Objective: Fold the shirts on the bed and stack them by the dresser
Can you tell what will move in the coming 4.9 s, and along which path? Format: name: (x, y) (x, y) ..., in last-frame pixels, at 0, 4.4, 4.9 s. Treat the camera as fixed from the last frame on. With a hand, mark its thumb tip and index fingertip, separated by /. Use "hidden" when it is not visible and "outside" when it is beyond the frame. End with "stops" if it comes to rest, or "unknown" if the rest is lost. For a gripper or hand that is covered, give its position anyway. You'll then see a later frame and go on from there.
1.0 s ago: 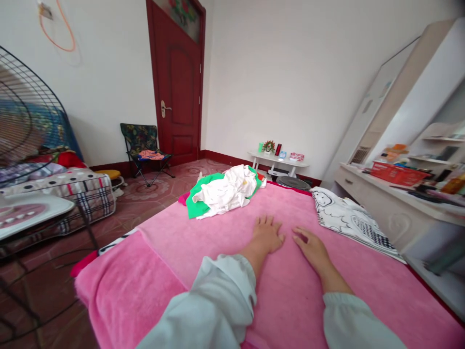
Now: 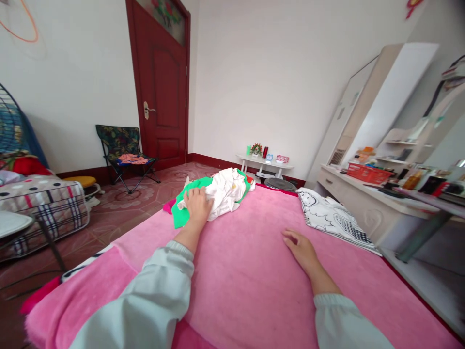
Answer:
white shirt with yellow lettering: (222, 192) (261, 241) (270, 259)
left hand: (210, 198)/(203, 190) (241, 205)/(238, 200) (245, 209)/(235, 201)
right hand: (285, 238)/(282, 232) (284, 232)/(279, 224) (293, 232)/(288, 231)

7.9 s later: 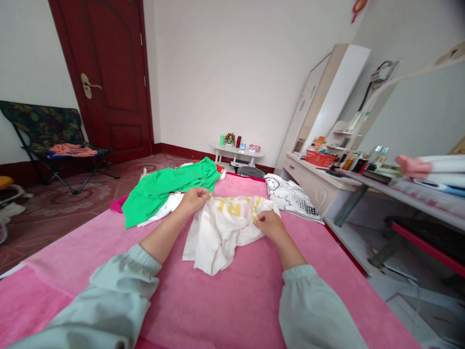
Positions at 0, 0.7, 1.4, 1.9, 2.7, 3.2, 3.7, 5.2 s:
white shirt with yellow lettering: (225, 226) (218, 216) (230, 217) (203, 215) (195, 231) (217, 226) (222, 226) (240, 209)
left hand: (210, 195)/(209, 195) (206, 191)/(208, 189) (249, 215)/(250, 187) (180, 179)/(167, 170) (213, 209)/(209, 206) (222, 197)/(222, 189) (236, 186)/(232, 187) (204, 190)/(206, 183)
right hand: (255, 220)/(258, 219) (257, 211)/(259, 204) (274, 193)/(273, 194) (232, 223)/(237, 203) (211, 227)/(208, 227) (237, 210)/(243, 202) (248, 206)/(247, 205) (294, 190)/(294, 188)

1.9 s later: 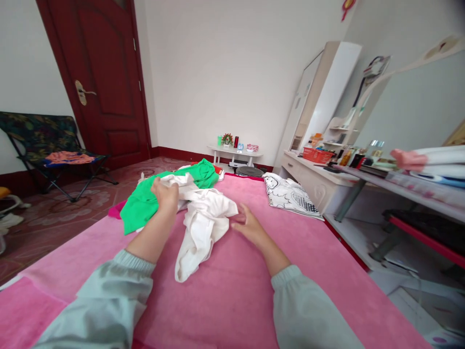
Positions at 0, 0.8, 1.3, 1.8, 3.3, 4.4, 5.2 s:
white shirt with yellow lettering: (202, 217) (194, 233) (215, 227) (221, 227) (238, 209) (237, 225) (256, 213)
left hand: (178, 182)/(164, 173) (212, 211)/(207, 208) (219, 199)/(219, 190) (232, 187)/(228, 188) (202, 192)/(204, 184) (231, 224)/(234, 200) (215, 232)/(223, 198)
right hand: (231, 224)/(236, 203) (209, 229)/(207, 229) (236, 211)/(241, 202) (247, 206)/(246, 205) (291, 188)/(292, 186) (253, 200)/(252, 200) (303, 186)/(310, 185)

